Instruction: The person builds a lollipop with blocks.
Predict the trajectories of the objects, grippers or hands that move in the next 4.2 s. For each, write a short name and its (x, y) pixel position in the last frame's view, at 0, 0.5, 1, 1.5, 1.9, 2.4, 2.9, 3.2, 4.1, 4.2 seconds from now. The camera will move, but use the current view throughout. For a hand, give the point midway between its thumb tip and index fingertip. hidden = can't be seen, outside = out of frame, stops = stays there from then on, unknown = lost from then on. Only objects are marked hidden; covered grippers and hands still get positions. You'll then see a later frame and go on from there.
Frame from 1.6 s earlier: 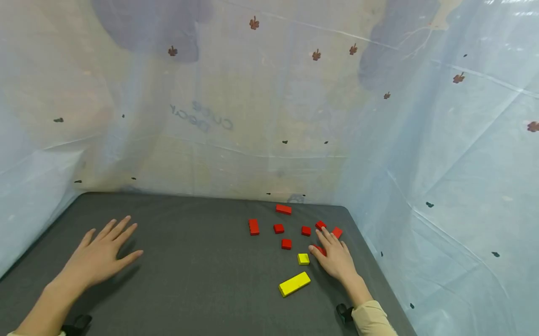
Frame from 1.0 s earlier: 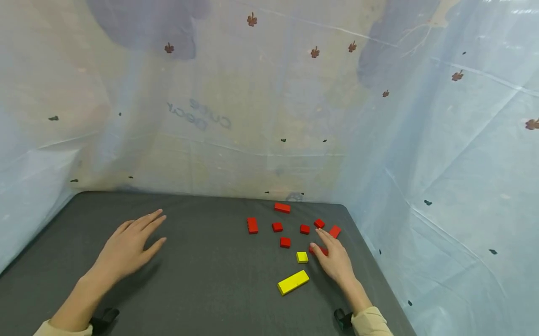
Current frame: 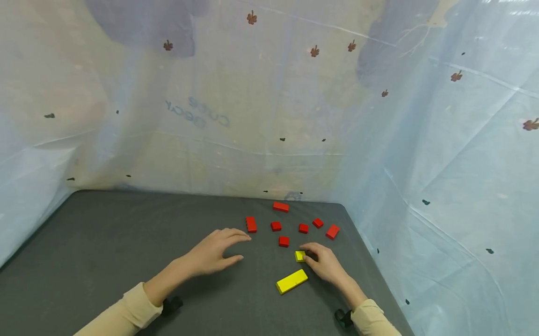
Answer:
long yellow block: (292, 281) (292, 281) (292, 281) (293, 282) (290, 284) (283, 282) (261, 270) (244, 268) (215, 281) (214, 281)
small yellow square block: (301, 256) (300, 255) (300, 255) (300, 256) (300, 254) (294, 244) (277, 232) (264, 230) (235, 246) (232, 249)
left hand: (243, 251) (273, 272) (289, 283) (292, 287) (288, 291) (282, 288) (259, 277) (241, 275) (213, 289) (212, 288)
right hand: (299, 254) (299, 257) (299, 256) (298, 257) (298, 254) (293, 246) (275, 234) (262, 232) (233, 248) (229, 251)

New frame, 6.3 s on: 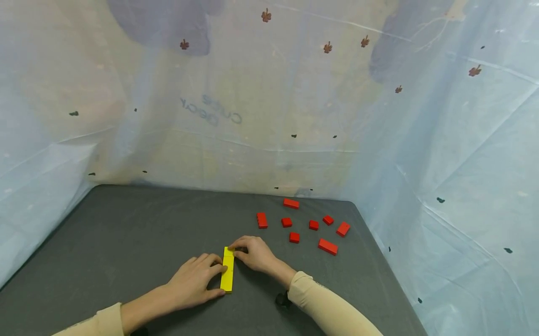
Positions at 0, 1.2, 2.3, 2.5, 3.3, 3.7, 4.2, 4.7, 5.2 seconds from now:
red rectangular block: (262, 219) (262, 219) (261, 219) (261, 219) (242, 232) (232, 239) stops
right hand: (227, 252) (257, 221) (257, 222) (258, 222) (242, 234) (233, 242) (231, 244) (231, 244) (251, 232)

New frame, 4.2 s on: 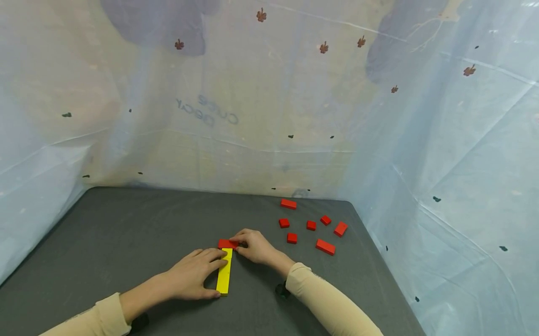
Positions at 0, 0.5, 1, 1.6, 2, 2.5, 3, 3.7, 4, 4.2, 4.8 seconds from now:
small red square block: (292, 238) (292, 238) (292, 238) (292, 238) (293, 238) (289, 237) (270, 230) (240, 229) (235, 232) (231, 235) (225, 235)
right hand: (228, 246) (228, 246) (248, 233) (290, 233) (290, 238) (287, 237) (267, 231) (236, 230) (231, 232) (228, 234) (222, 236)

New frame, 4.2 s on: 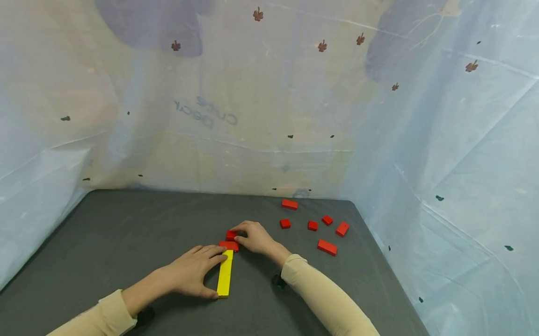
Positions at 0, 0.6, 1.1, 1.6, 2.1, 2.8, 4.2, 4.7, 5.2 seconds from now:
small red square block: (286, 223) (286, 223) (286, 223) (286, 223) (286, 223) (285, 224) (263, 222) (243, 231) (236, 236)
right hand: (228, 235) (222, 238) (222, 238) (223, 239) (249, 225) (283, 221) (259, 223) (239, 232) (232, 237)

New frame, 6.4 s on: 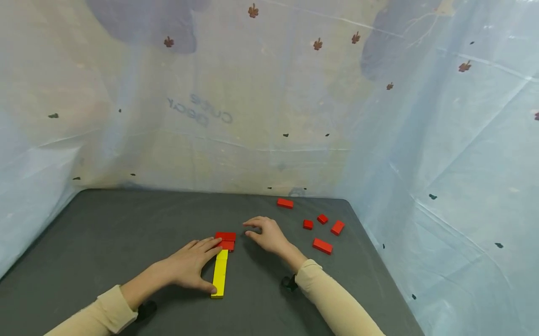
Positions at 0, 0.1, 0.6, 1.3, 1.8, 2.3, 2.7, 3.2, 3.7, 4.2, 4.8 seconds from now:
red rectangular block: (323, 245) (323, 245) (322, 246) (321, 246) (320, 248) (317, 249) (313, 250) (289, 236) (259, 224) (234, 225) (212, 227)
right hand: (241, 230) (248, 228) (291, 228) (318, 245) (315, 248) (315, 252) (309, 251) (286, 238) (256, 226) (230, 226) (206, 228)

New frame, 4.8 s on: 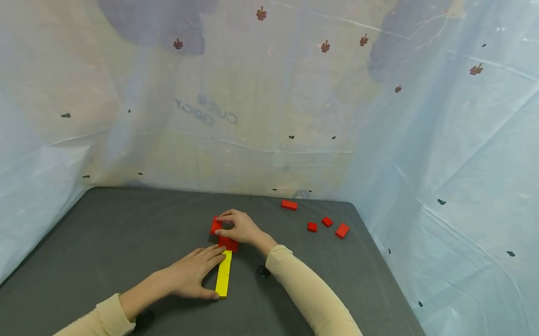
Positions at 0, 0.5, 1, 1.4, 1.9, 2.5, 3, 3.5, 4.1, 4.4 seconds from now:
right hand: (211, 228) (211, 232) (213, 227) (214, 228) (213, 229) (220, 224) (251, 213) (304, 215) (345, 228) (346, 232)

